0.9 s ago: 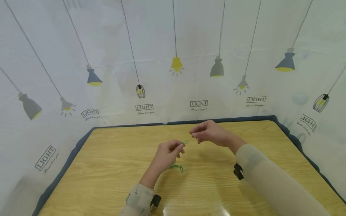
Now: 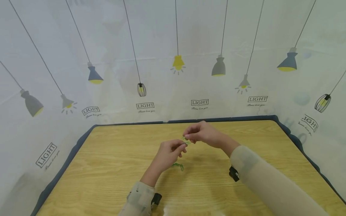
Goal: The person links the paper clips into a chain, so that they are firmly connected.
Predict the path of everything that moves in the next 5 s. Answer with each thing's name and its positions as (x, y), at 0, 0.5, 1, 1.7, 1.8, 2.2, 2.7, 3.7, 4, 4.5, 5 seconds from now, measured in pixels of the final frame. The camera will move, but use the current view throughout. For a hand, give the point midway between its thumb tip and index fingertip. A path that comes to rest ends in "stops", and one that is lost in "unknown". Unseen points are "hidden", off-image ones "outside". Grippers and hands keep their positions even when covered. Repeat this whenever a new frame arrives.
green paper clip chain: (177, 164) (177, 164) (177, 164) (177, 165) (177, 164) (178, 163) (177, 162) (175, 159) (185, 148) (192, 142) (192, 142)
single green paper clip: (185, 138) (186, 141) (187, 145) (188, 147) (189, 148) (190, 149) (194, 141) hidden hidden hidden hidden
left hand: (186, 144) (187, 145) (186, 146) (186, 147) (187, 146) (188, 146) (187, 145) (184, 145) (181, 146) (172, 142) (166, 144)
right hand: (185, 135) (185, 138) (185, 141) (188, 143) (188, 143) (191, 146) (194, 139) (203, 141) (212, 141) (221, 136) (220, 136)

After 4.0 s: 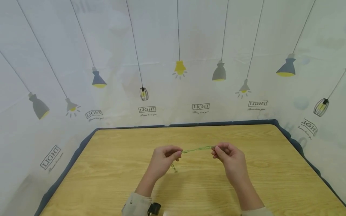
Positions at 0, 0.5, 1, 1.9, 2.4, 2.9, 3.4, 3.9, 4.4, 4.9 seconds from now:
green paper clip chain: (187, 151) (193, 145) (193, 145) (195, 146) (196, 145) (197, 142) (198, 155) (195, 153) (198, 149) (199, 148)
left hand: (182, 149) (173, 146) (168, 147) (166, 148) (165, 143) (164, 140) (176, 137) (185, 134) (194, 133) (196, 136)
right hand: (213, 145) (222, 139) (221, 140) (226, 137) (228, 138) (228, 138) (220, 132) (209, 129) (204, 129) (203, 130)

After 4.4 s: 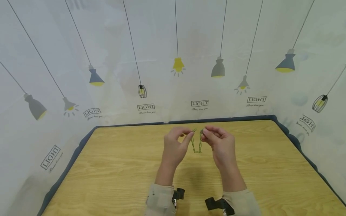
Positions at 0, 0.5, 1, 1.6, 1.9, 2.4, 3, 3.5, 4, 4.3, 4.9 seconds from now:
green paper clip chain: (197, 147) (198, 146) (196, 145) (197, 143) (198, 144) (197, 145) (197, 143) (199, 147) (198, 139) (199, 142) (197, 147)
left hand: (193, 131) (195, 135) (195, 133) (197, 133) (198, 133) (197, 132) (195, 132) (193, 129) (189, 132) (193, 136) (193, 143)
right hand: (203, 128) (202, 128) (202, 128) (202, 128) (203, 128) (202, 128) (200, 130) (203, 133) (205, 135) (203, 137) (200, 143)

